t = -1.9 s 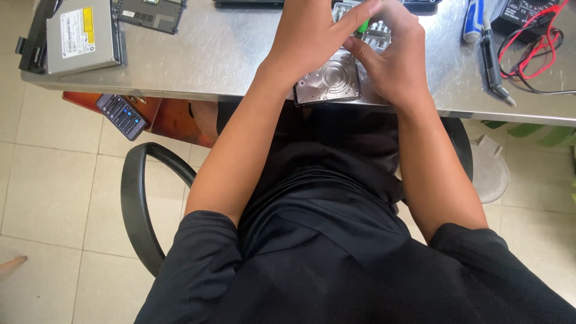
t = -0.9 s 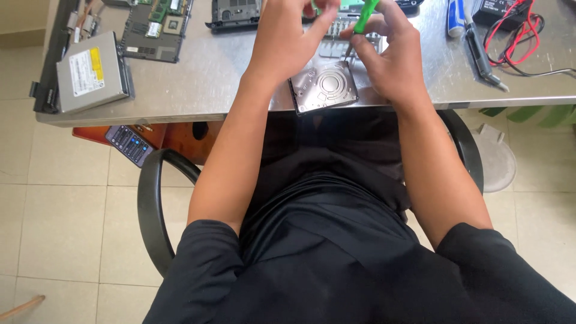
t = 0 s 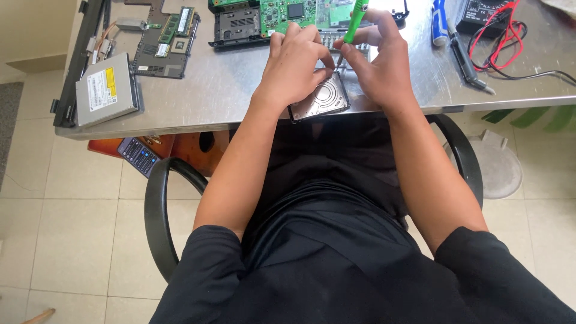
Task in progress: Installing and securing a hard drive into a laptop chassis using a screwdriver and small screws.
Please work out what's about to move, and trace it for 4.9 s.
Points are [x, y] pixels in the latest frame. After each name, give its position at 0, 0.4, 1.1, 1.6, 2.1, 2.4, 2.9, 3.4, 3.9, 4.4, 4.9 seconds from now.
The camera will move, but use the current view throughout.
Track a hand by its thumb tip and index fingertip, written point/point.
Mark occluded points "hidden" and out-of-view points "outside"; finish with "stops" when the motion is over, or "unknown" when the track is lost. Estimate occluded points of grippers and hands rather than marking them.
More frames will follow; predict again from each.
silver hard drive: [319, 95] [318, 97] [319, 97] [318, 97] [318, 97] [319, 96] [319, 96] [315, 89] [312, 84] [314, 92] [314, 94]
green-handled screwdriver: [356, 22] [351, 30] [350, 32] [345, 31] [344, 32] [345, 31] [349, 32] [359, 39] [399, 56] [361, 82] [345, 75]
left hand: [330, 72]/[330, 71] [331, 73]/[331, 71] [335, 72]/[328, 66] [332, 73]/[331, 67] [333, 72]/[331, 68] [334, 71]/[331, 68] [332, 72]/[331, 68] [295, 61]/[297, 56] [308, 90]/[300, 68] stops
right hand: [340, 46]/[354, 18] [339, 47]/[351, 20] [336, 51]/[345, 42] [337, 54]/[337, 30] [336, 52]/[341, 39] [335, 52]/[344, 30] [336, 52]/[337, 41] [354, 40]/[363, 35] [374, 55]/[374, 56] [341, 77]/[346, 66] [328, 69]/[338, 61]

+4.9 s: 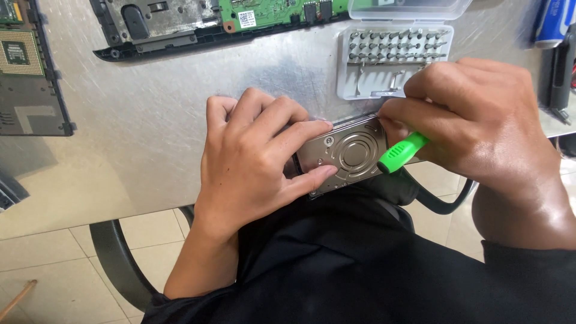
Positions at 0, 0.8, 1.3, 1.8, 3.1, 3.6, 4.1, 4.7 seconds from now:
green-handled screwdriver: [405, 150] [498, 34] [539, 25] [523, 5] [340, 31] [328, 29] outside [543, 76]
open laptop chassis with green motherboard: [261, 18] [261, 18] [261, 18] [261, 18] outside outside outside outside
left hand: [338, 164]/[324, 124] [336, 165]/[323, 128] [335, 165]/[322, 128] [335, 167]/[322, 129] [162, 56]/[134, 4] [136, 10]/outside outside [327, 209]/[338, 133]
right hand: [371, 121]/[389, 107] outside outside outside outside/[376, 0] outside outside [476, 59]/[515, 33]

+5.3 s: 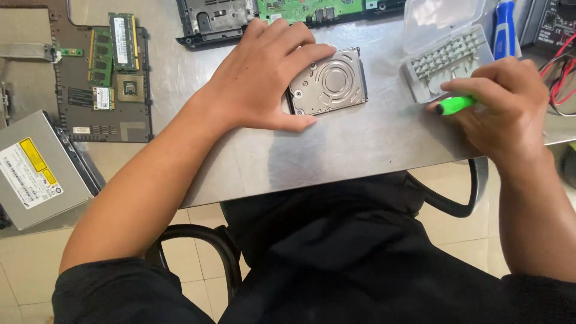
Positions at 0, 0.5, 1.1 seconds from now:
silver hard drive: [328, 84] [312, 92] [299, 96]
green-handled screwdriver: [457, 104] [421, 14] [359, 30]
clear plastic screwdriver bit case: [447, 61] [429, 55] [396, 42]
left hand: [312, 123]/[327, 51] [285, 123]/[314, 38] [279, 123]/[297, 30]
right hand: [427, 104]/[450, 84] [436, 28]/[389, 17] [321, 59]/[343, 32]

